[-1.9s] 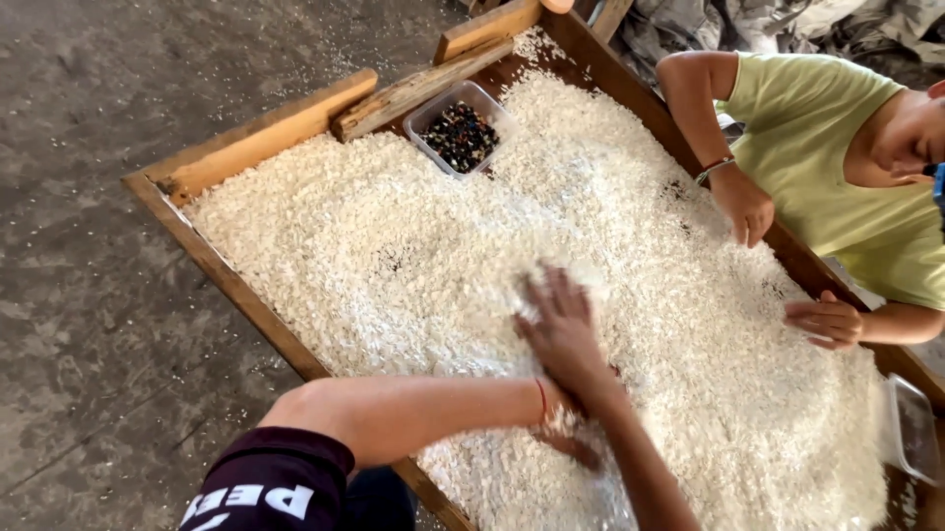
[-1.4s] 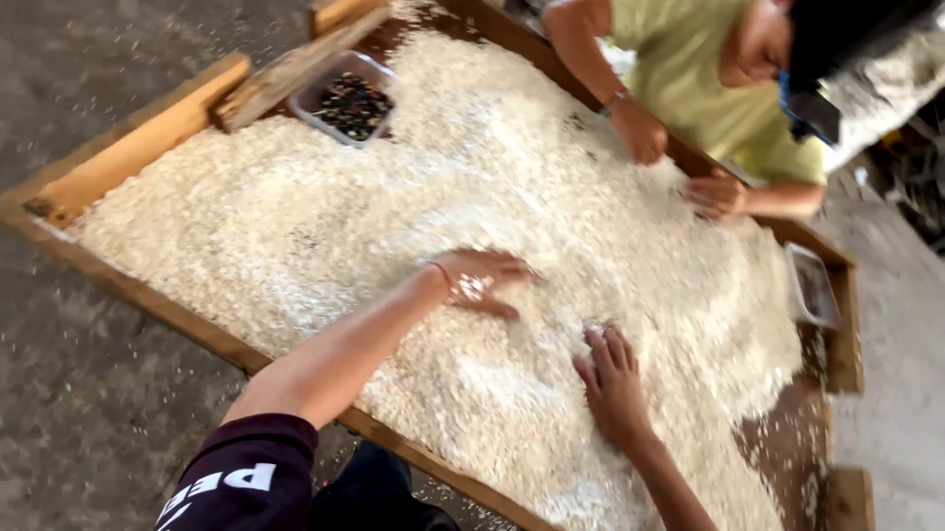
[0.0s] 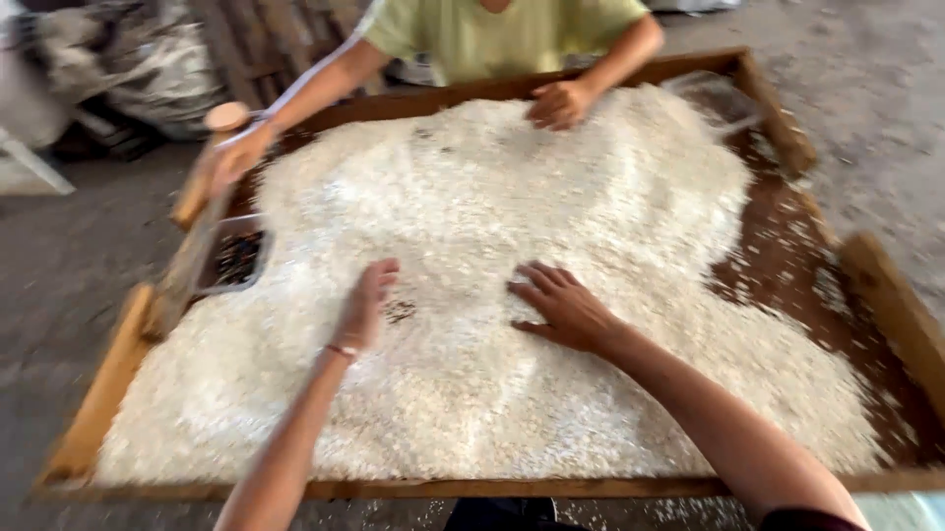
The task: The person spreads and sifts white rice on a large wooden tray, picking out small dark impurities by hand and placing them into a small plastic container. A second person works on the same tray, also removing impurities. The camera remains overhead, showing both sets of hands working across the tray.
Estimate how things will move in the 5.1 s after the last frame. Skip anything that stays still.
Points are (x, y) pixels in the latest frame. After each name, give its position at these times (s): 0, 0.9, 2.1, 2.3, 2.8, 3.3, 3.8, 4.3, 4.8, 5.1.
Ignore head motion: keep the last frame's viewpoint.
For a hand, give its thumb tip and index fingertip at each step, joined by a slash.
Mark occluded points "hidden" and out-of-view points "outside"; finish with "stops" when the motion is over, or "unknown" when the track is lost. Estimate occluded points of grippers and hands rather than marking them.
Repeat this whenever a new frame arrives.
left hand: (379, 273)/(396, 261) (430, 354)/(460, 316) (421, 298)/(415, 274) (469, 398)/(486, 316) (445, 346)/(474, 335) (420, 286)/(415, 274) (422, 385)/(425, 357) (431, 383)/(435, 362) (438, 382)/(443, 368) (440, 376)/(448, 367)
right hand: (513, 326)/(504, 287) (482, 391)/(464, 333) (536, 286)/(545, 246) (503, 295)/(523, 258) (503, 295)/(515, 271) (466, 339)/(475, 297) (447, 379)/(442, 357) (448, 378)/(447, 361) (452, 373)/(452, 363) (453, 370)/(456, 363)

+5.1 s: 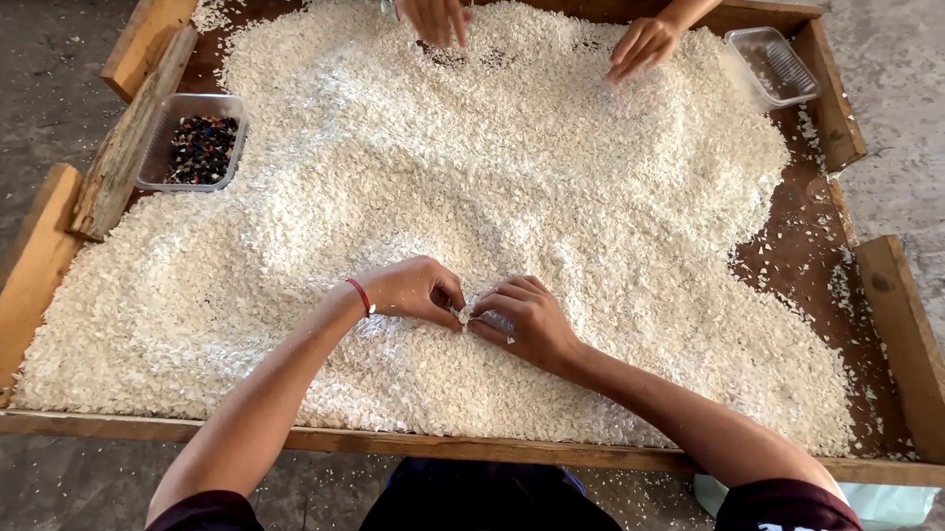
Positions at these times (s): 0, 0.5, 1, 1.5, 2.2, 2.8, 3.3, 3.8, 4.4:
left hand: (459, 329)/(466, 319) (472, 318)/(480, 308) (475, 318)/(485, 305) (479, 315)/(487, 303) (476, 301)/(474, 290) (477, 334)/(472, 319) stops
right hand: (472, 323)/(476, 316) (486, 306)/(487, 298) (493, 303)/(490, 296) (495, 303)/(491, 295) (498, 318)/(491, 310) (490, 326)/(491, 320) (511, 301)/(508, 294) (492, 325)/(492, 312) (514, 310)/(512, 299)

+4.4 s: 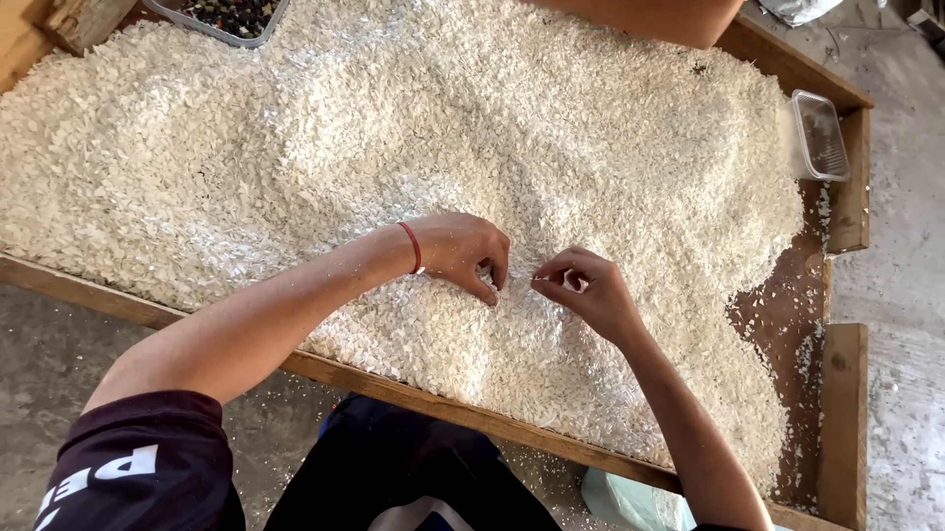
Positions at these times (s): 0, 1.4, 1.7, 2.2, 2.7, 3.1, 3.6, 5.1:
pile of white rice: (458, 189) (469, 148) (463, 137) (458, 134) (476, 145) (472, 161) (456, 185) (461, 166)
left hand: (491, 304)/(496, 289) (506, 311)/(527, 260) (506, 296)/(538, 239) (503, 295)/(528, 238) (513, 310)/(541, 226) (510, 310)/(526, 265) (492, 260)/(507, 197) (420, 254)/(463, 225)
right hand: (537, 291)/(539, 280) (444, 153)/(437, 148) outside (318, 85)/(317, 68) (355, 180)/(322, 147) (508, 53)/(448, 46) (645, 225)/(636, 219) (498, 335)/(497, 289)

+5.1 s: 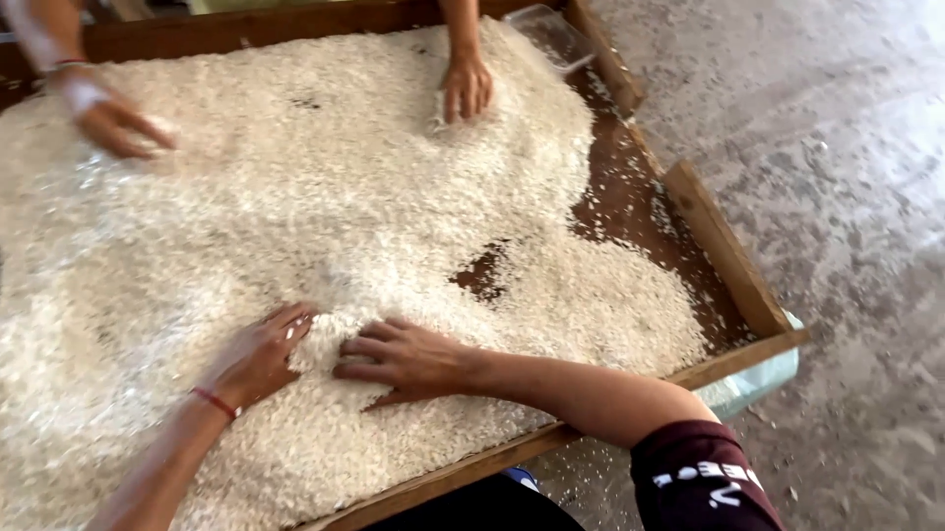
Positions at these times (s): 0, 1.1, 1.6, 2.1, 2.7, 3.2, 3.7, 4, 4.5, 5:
pile of white rice: (310, 258) (319, 270) (302, 294) (312, 285) (326, 280) (330, 277) (337, 279) (343, 277) (349, 271) (342, 278)
left hand: (295, 371)/(314, 320) (291, 322)/(288, 310) (350, 380)/(324, 296) (318, 385)/(352, 303) (349, 372)/(344, 349) (336, 364)/(313, 364) (282, 316)/(260, 321) (295, 323)/(281, 315) (358, 406)/(353, 309) (358, 390)/(329, 297)
right hand: (362, 409)/(328, 375) (412, 261)/(420, 259) (391, 297)/(395, 248) (351, 470)/(302, 428) (357, 416)/(338, 393) (372, 386)/(359, 371) (391, 303)/(388, 278) (354, 464)/(315, 417) (374, 347)/(352, 298) (385, 309)/(395, 246)

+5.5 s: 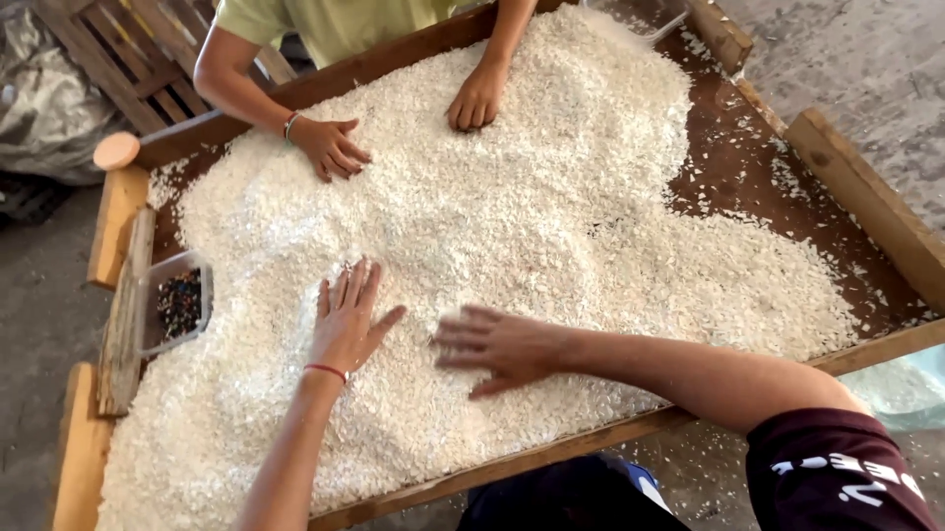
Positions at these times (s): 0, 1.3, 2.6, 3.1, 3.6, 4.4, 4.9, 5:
left hand: (410, 310)/(378, 267) (406, 319)/(415, 306) (422, 329)/(421, 313) (425, 326)/(417, 310) (455, 342)/(452, 326) (449, 338)/(452, 336) (444, 329)/(446, 327) (444, 327)/(445, 324)
right hand: (465, 403)/(429, 366) (487, 265)/(473, 253) (459, 326)/(456, 300) (466, 343)/(465, 339) (463, 330)/(459, 329) (458, 337)/(458, 342) (465, 326)/(452, 320) (463, 325)/(450, 316)

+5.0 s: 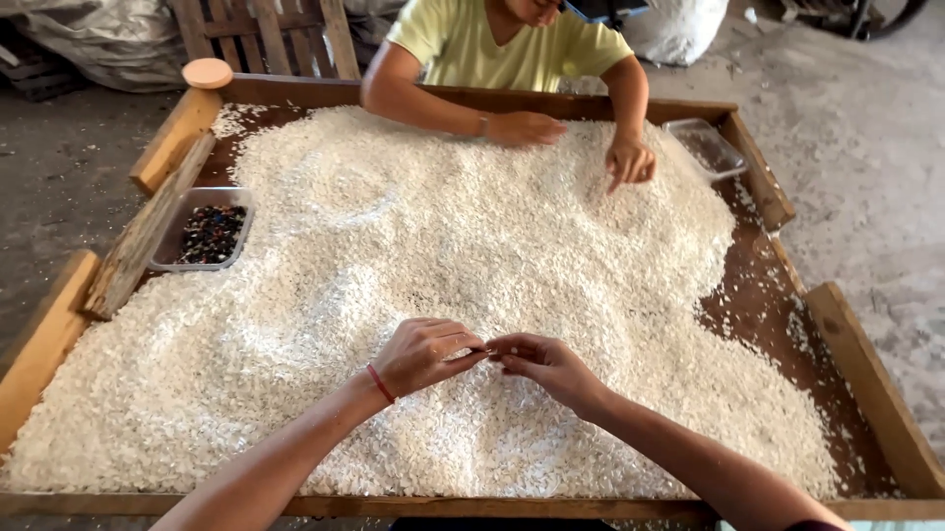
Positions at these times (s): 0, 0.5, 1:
left hand: (480, 354)/(481, 352) (456, 309)/(474, 301) (473, 341)/(478, 309)
right hand: (504, 359)/(489, 346) (484, 398)/(456, 369) (464, 393)/(463, 332)

